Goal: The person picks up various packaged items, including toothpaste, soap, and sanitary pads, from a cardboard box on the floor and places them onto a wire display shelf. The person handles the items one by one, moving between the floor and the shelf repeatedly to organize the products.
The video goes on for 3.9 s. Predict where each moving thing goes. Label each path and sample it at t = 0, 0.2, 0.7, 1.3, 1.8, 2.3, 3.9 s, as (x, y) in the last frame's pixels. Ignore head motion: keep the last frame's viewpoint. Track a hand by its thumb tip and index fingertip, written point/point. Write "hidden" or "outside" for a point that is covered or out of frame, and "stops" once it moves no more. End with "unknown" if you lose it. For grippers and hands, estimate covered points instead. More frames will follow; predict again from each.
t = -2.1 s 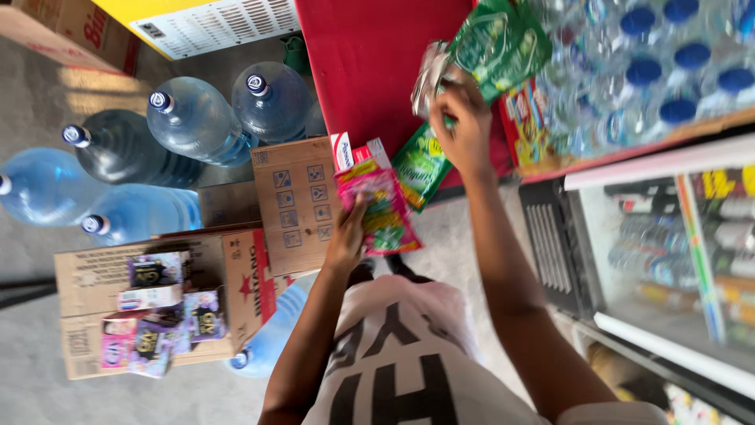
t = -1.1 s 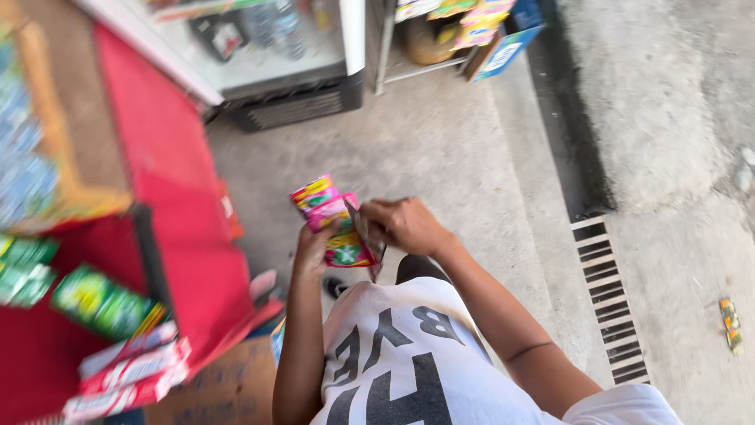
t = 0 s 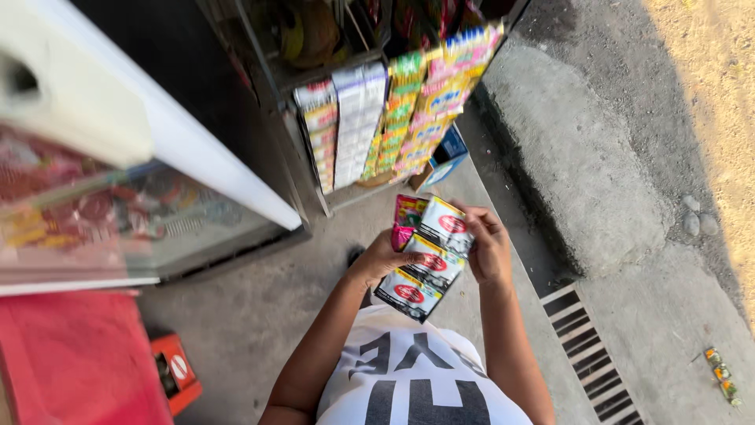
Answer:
pink Rinso detergent sachets: (407, 220) (399, 179) (304, 67) outside outside outside outside
silver and black Lifebuoy sachet strip: (427, 260) (430, 205) outside outside outside (494, 26) (451, 23)
left hand: (423, 258)/(429, 243) (397, 195)/(412, 204) (288, 68)/(305, 72) outside outside outside outside
right hand: (469, 218)/(465, 213) (466, 173)/(478, 160) outside outside outside (509, 26)/(524, 1) unknown

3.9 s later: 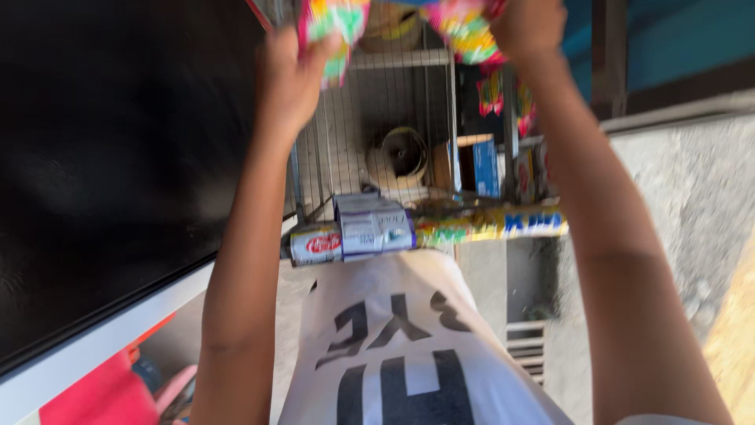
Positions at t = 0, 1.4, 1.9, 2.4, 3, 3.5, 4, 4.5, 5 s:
pink Rinso detergent sachets: (395, 24) outside outside outside stops
left hand: (339, 40)/(329, 47) (344, 61)/(300, 8) (330, 83)/(302, 38) (330, 305)/(303, 267) outside outside outside outside outside

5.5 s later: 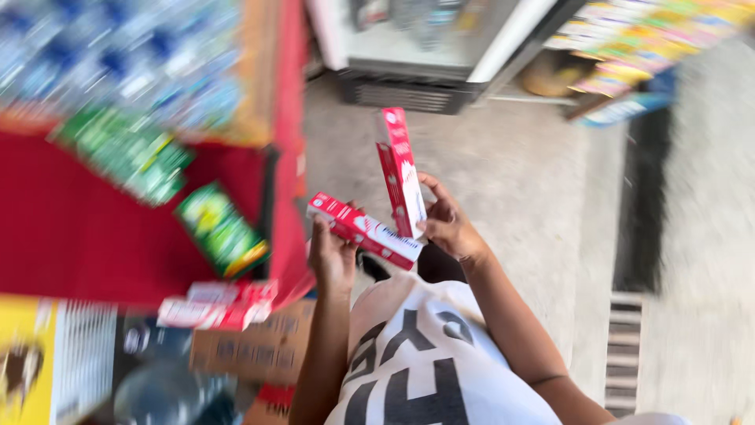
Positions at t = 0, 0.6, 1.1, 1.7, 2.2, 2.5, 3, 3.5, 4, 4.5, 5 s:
red and white Pepsodent toothpaste box: (402, 172) (700, 147) outside outside outside outside outside stops
red and white Pepsodent toothpaste box: (365, 230) (588, 179) outside outside outside outside outside outside outside stops
left hand: (316, 221)/(333, 203) (612, 144)/(606, 132) outside outside outside outside outside outside outside (658, 79)/(613, 73) (509, 210)/(476, 217)
right hand: (423, 225)/(417, 178) (708, 165)/(695, 145) outside outside outside outside outside outside outside outside (510, 146)/(498, 141)

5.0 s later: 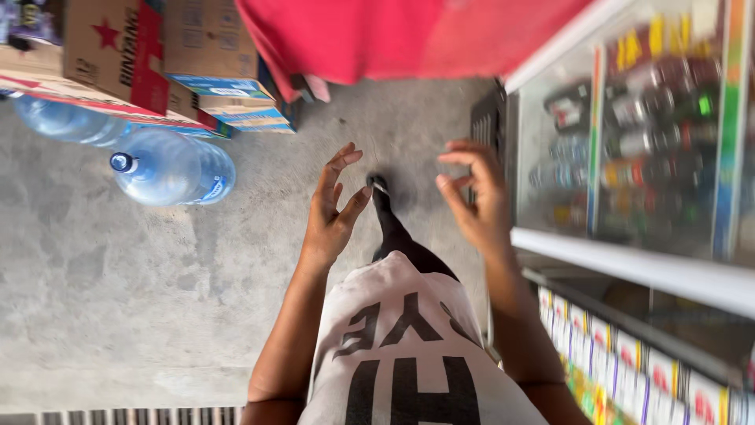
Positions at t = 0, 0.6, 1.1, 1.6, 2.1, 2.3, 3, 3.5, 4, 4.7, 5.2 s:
red and white Pepsodent toothpaste box: hidden outside outside outside outside outside (519, 407) outside outside outside outside
red and white Pepsodent toothpaste box: hidden outside outside outside outside outside (570, 301) outside outside outside outside
left hand: (368, 191)/(357, 154) (285, 30)/(266, 6) outside outside outside outside (490, 297)/(521, 271) (739, 422)/outside outside outside outside
right hand: (438, 177)/(442, 159) (368, 13)/outside outside (260, 5)/outside outside (324, 22)/outside (451, 387)/(478, 380) outside outside outside (747, 391)/outside

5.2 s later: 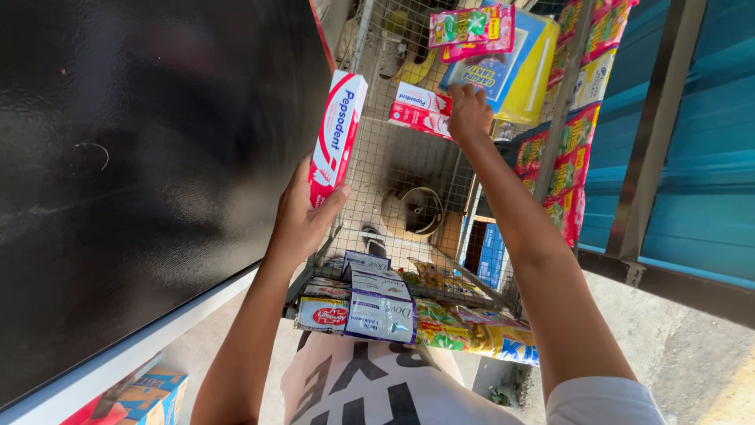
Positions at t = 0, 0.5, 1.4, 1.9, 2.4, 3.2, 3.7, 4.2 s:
red and white Pepsodent toothpaste box: (425, 100) (435, 106) (435, 106) (435, 106) (435, 106) (444, 100) (432, 125) hidden
red and white Pepsodent toothpaste box: (336, 138) (360, 142) (431, 112) (422, 118) (422, 118) (440, 117) (433, 146) hidden
left hand: (347, 188)/(327, 152) (379, 204)/(343, 137) (374, 205)/(356, 154) (340, 250)/(323, 195) (375, 205)/(361, 159) (432, 98)/(400, 80) (423, 108)/(404, 66) outside
right hand: (453, 118)/(451, 87) (362, 145)/(363, 130) (416, 130)/(386, 120) (437, 113)/(460, 81) (484, 91)/(489, 98) (492, 102)/(464, 106) (472, 80)/(503, 50) outside

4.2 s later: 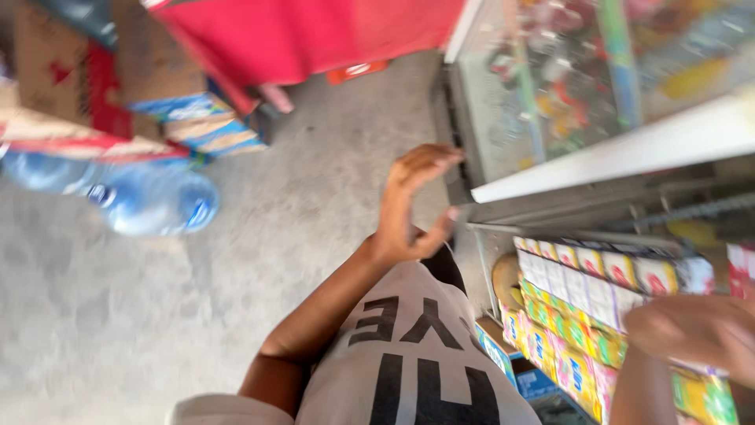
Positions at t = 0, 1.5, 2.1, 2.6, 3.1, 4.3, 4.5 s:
red and white Pepsodent toothpaste box: hidden outside outside outside (430, 272) outside outside
green Sunlight dish soap pouch: hidden outside outside (305, 13) (401, 261) outside outside
left hand: (458, 207)/(454, 166) (196, 14)/(173, 9) outside (275, 5)/outside (413, 256)/(440, 241) outside outside
right hand: (624, 246)/(679, 249) outside outside (307, 22)/(316, 26) (415, 276)/(435, 274) unknown

